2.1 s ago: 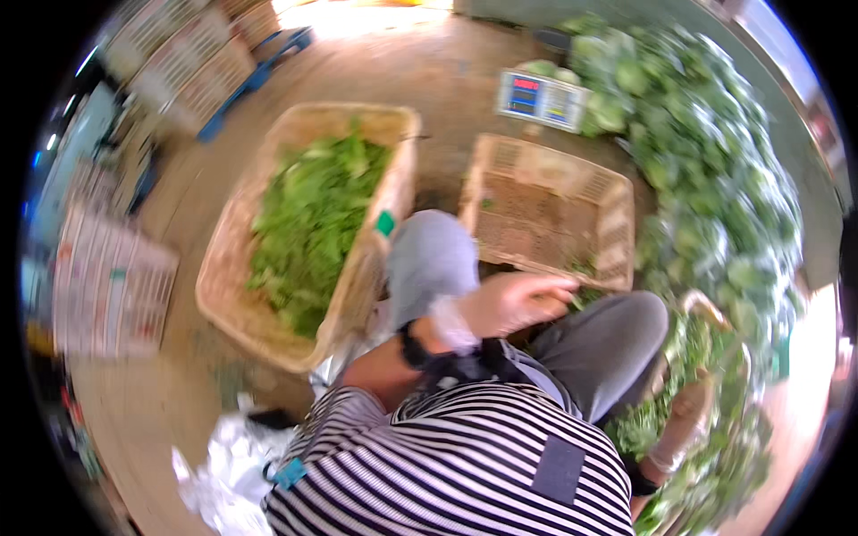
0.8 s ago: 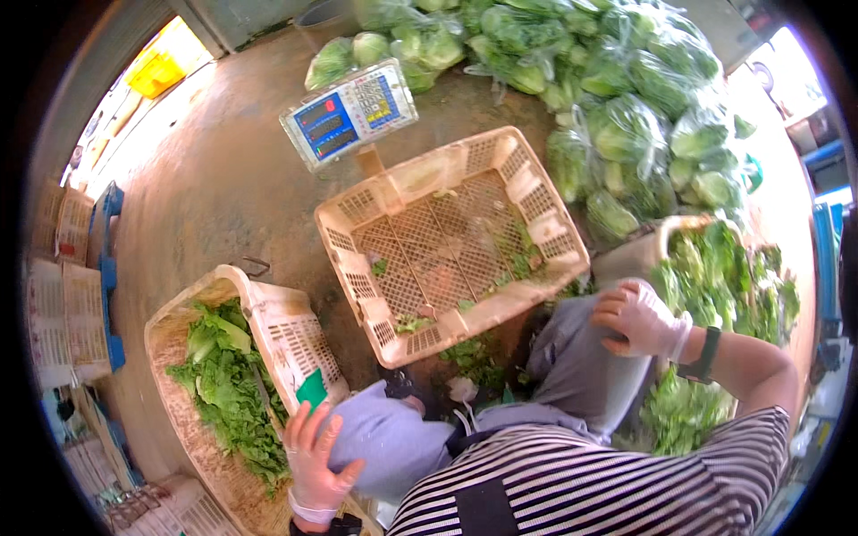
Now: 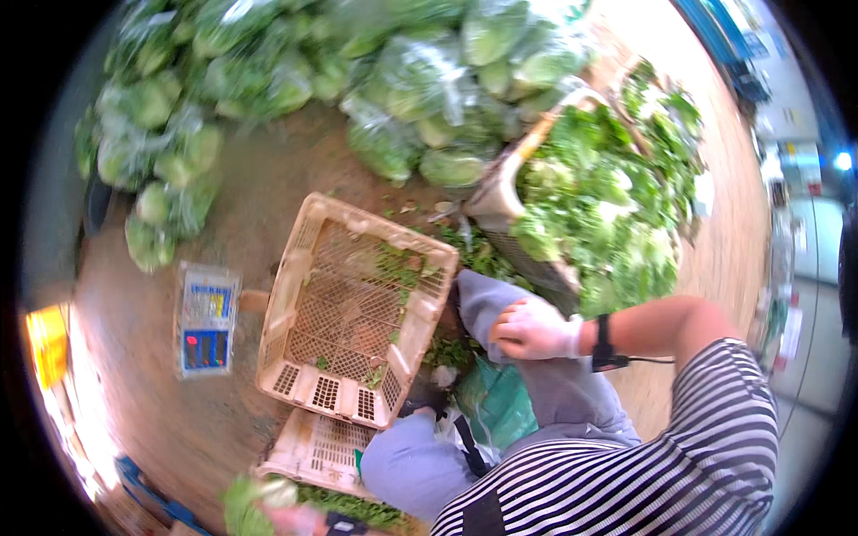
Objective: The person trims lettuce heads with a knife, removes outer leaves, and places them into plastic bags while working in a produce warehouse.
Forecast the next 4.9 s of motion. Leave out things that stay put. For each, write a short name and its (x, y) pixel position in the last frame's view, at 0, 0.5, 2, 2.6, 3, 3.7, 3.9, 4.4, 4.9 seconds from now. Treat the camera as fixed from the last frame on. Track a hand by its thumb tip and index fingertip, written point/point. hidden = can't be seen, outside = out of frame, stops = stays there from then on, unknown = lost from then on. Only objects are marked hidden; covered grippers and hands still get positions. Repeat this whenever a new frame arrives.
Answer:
left hand: (272, 455)/(260, 459) (627, 253)/(589, 230) (690, 139)/(677, 145) (747, 186)/(730, 193) (675, 255)/(670, 277) (724, 105)/(711, 104) (726, 135)/(710, 137) (715, 166)/(700, 168) (709, 166)/(691, 170)
right hand: (507, 344)/(507, 340) (604, 395)/(593, 394) (650, 457)/(644, 459) (717, 329)/(711, 329) (717, 331)/(710, 332) (757, 238)/(751, 235) (736, 296)/(730, 296) (726, 332)/(718, 334) (746, 258)/(740, 258)

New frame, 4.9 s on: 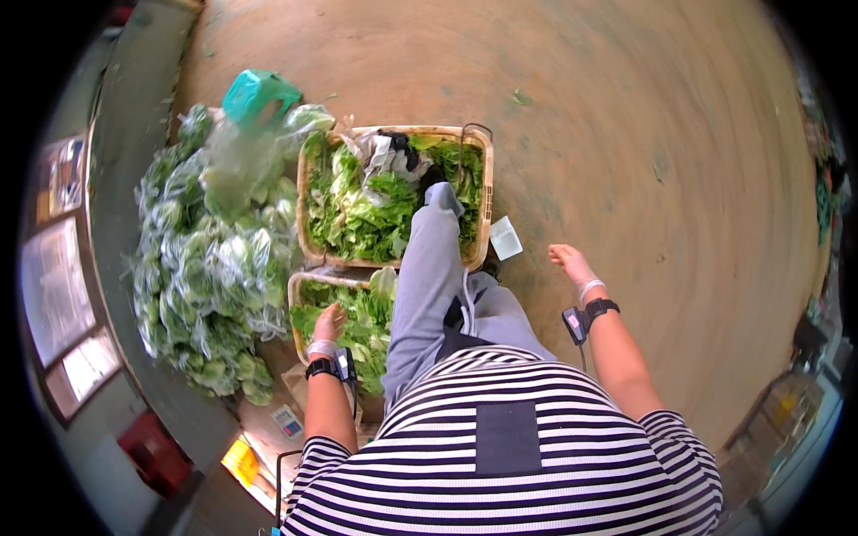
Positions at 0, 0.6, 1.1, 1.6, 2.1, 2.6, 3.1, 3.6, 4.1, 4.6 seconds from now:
left hand: (334, 306)/(339, 304) (349, 344)/(355, 343) (328, 400)/(334, 396) (454, 453)/(457, 451) (452, 403)/(457, 398) (434, 401)/(439, 395) (447, 439)/(452, 433) (451, 440)/(456, 433) (467, 437)/(470, 430) (436, 441)/(441, 437)
right hand: (557, 247)/(550, 248) (589, 318)/(586, 325) (518, 188)/(511, 188) (565, 253)/(568, 260) (486, 300)/(491, 301) (488, 310)/(491, 301) (558, 320)/(560, 319) (401, 348)/(402, 342) (501, 341)/(508, 329) (515, 346)/(517, 337)

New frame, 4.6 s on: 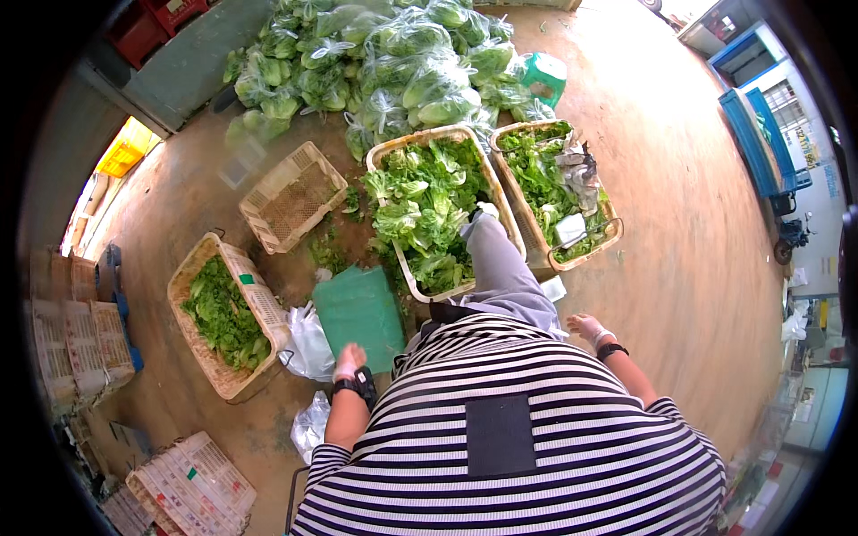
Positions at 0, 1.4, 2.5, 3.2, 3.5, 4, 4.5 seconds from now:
large beige crate of lettuce trimmings: (436, 210) (436, 210) (449, 237) (458, 228) (462, 222) (449, 226) (443, 202)
left hand: (350, 341)/(356, 345) (365, 401)/(370, 398) (409, 305)/(411, 314) (432, 340)/(443, 347) (416, 303)/(415, 310) (399, 251)/(398, 258) (327, 234)/(328, 241)
right hand: (568, 318)/(564, 320) (557, 311)/(554, 313) (483, 311)/(480, 297) (512, 304)/(513, 303) (496, 290)/(494, 281) (509, 284)/(506, 289) (505, 237)/(506, 234)

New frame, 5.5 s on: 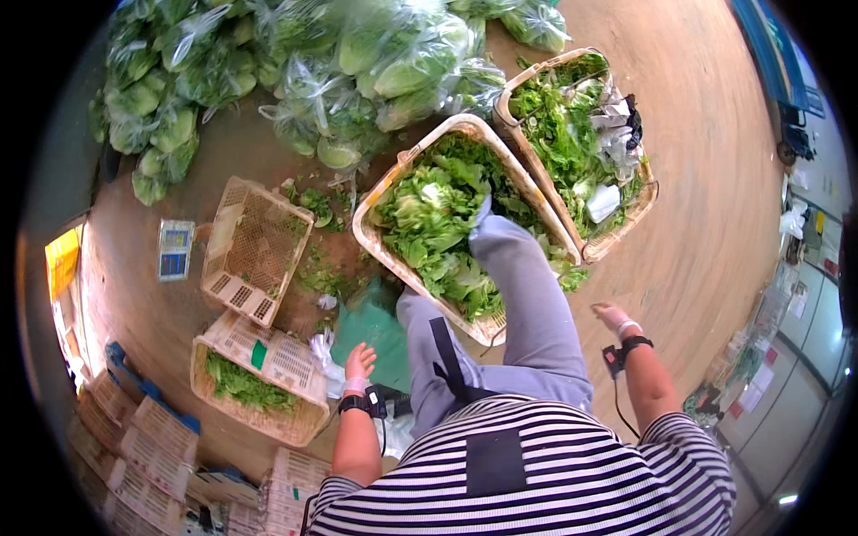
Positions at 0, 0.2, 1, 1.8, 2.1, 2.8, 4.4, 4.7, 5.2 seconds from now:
clear plastic bag: hidden hidden hidden hidden hidden (342, 367) (348, 381) (338, 410) (355, 401)
left hand: (357, 346)/(364, 345) (368, 348)/(374, 349) (356, 389)/(365, 385) (358, 399)/(365, 391) (350, 413)/(356, 404) (371, 388)/(376, 387) (363, 383)/(366, 385) (316, 403)/(325, 403) (327, 382)/(320, 378)
right hand: (593, 307)/(591, 307) (602, 287)/(595, 285) (558, 231)/(551, 223) (481, 239)/(486, 242) (354, 178)/(358, 183) (330, 266)/(318, 245) (315, 285)/(306, 280) (303, 360)/(290, 351) (295, 348)/(297, 347)

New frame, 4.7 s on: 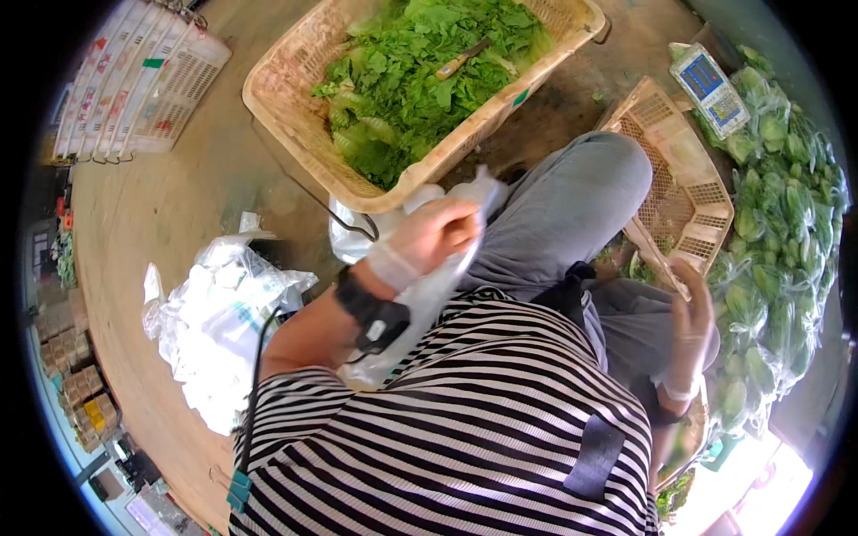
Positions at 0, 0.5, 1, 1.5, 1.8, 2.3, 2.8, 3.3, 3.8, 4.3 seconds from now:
clear plastic bag: (436, 275) (395, 288) (513, 248) (665, 258) (701, 333) (696, 183) (733, 142) (709, 165) (710, 173) (704, 158)
left hand: (469, 206)/(461, 235) (484, 243)/(472, 216) (521, 164)/(532, 181) (591, 240)/(590, 131) (709, 313)/(737, 274) (696, 126)/(697, 144) (728, 183)/(752, 121) (717, 154)/(716, 152) (729, 163)/(722, 154) (733, 206)/(722, 194)
right hand: (671, 292)/(683, 263) (618, 232)/(618, 237) (553, 225)/(556, 192) (762, 291)/(760, 274) (764, 317)/(752, 300) (734, 237)/(721, 215) (728, 180)/(714, 189) (727, 201)/(725, 200) (721, 214)/(723, 219) (742, 204)/(740, 213)

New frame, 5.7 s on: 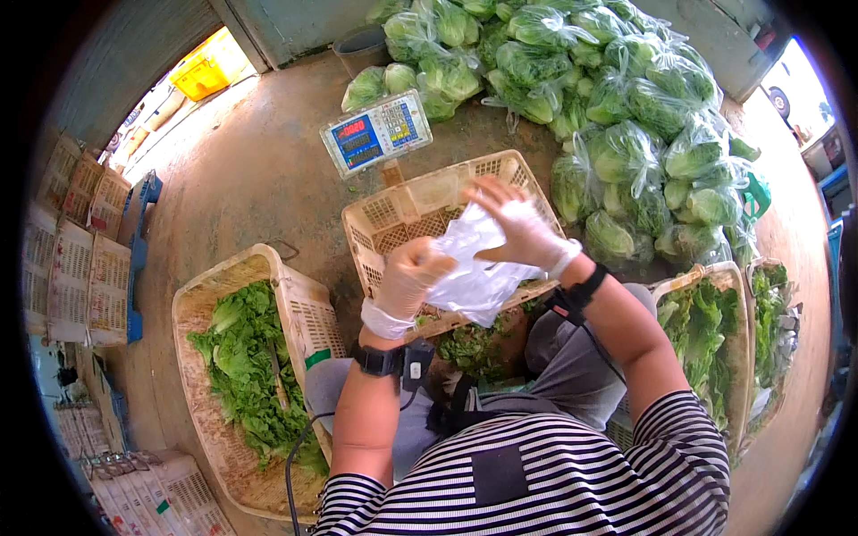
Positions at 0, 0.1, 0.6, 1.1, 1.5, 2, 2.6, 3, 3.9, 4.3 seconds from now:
knife with wooden handle: (277, 375) (277, 375) (277, 375) (277, 375) (277, 375) (277, 375) (277, 375) (277, 375) (365, 279) (375, 314)
clear plastic bag: (476, 268) (484, 284) (471, 258) (508, 282) (478, 253) (451, 249) (442, 266) (457, 256) stops
left hand: (447, 253)/(434, 272) (470, 267)/(450, 277) (343, 234)/(356, 238) (441, 325)/(445, 327) (364, 255)/(374, 257) (392, 262)/(401, 261) (404, 264)/(391, 258) (270, 343)/(263, 337) (219, 322)/(210, 321) (224, 345)/(215, 349)
right hand: (484, 253)/(467, 192) (481, 264)/(465, 241) (563, 185)/(564, 183) (585, 232)/(585, 234) (558, 184)/(558, 180) (431, 236)/(421, 233) (465, 231)/(463, 236) (504, 244)/(499, 247) (322, 310)/(324, 321) (315, 327)/(320, 329)

